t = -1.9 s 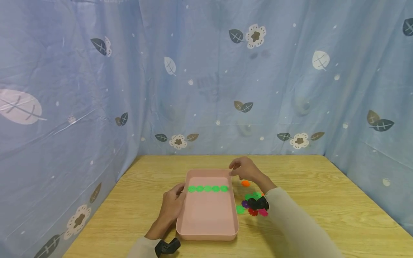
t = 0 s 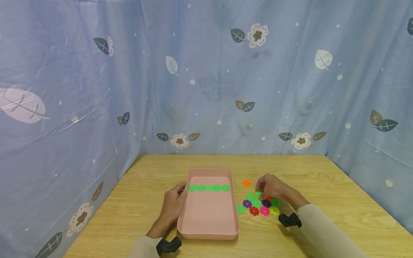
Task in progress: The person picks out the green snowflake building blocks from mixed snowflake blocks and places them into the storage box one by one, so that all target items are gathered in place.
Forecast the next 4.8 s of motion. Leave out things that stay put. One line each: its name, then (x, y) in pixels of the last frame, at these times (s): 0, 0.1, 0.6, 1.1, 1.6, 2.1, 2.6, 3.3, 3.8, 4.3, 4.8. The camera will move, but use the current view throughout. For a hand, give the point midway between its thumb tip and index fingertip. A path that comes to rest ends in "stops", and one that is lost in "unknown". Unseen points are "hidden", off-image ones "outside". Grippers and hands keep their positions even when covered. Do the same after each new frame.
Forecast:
green snowflake block: (258, 195) (259, 193) (258, 191) (245, 183) (226, 175) (210, 177) (201, 183) (195, 192) (193, 195) stops
right hand: (260, 198) (260, 197) (260, 190) (247, 181) (227, 175) (211, 176) (203, 183) (197, 192) (197, 197) (195, 196) (195, 193)

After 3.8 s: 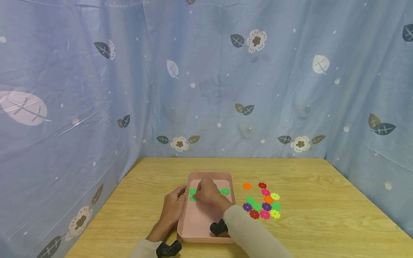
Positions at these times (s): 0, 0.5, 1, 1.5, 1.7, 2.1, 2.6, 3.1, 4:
right hand: (196, 199) (195, 199) (195, 195) (201, 189) (205, 185) (216, 178) (234, 178) (244, 191) (253, 202)

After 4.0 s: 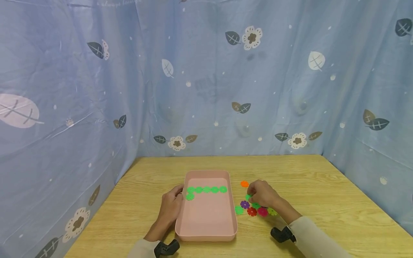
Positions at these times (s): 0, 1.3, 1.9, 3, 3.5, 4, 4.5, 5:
green snowflake block: (248, 197) (236, 184) (218, 177) (200, 195) stops
right hand: (250, 200) (239, 183) (220, 176) (202, 194) (204, 195) (204, 194) (210, 185) (227, 180)

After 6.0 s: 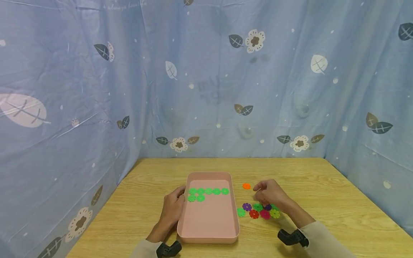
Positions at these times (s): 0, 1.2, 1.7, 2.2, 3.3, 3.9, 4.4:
green snowflake block: (257, 207) (257, 207) (257, 205) (256, 201) (230, 187) (215, 186) (205, 189)
right hand: (257, 196) (260, 210) (260, 209) (258, 202) (231, 186) (215, 185) (207, 187)

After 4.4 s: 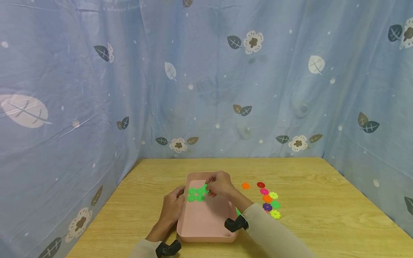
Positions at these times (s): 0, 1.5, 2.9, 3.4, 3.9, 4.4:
green snowflake block: (206, 189) (209, 198) stops
right hand: (207, 188) (211, 198) (229, 185) (237, 191) (241, 200) (242, 209)

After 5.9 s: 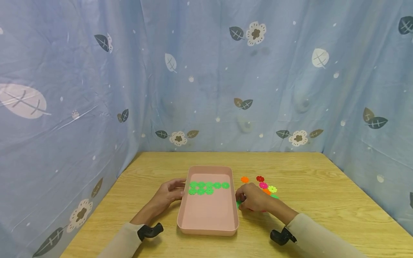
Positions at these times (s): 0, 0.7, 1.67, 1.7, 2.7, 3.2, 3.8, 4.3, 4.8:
green snowflake block: (239, 204) (239, 203) (243, 193) (243, 193) (225, 181) (218, 184) (218, 192) stops
right hand: (239, 207) (240, 206) (245, 193) (245, 192) (227, 180) (221, 184) (222, 189) stops

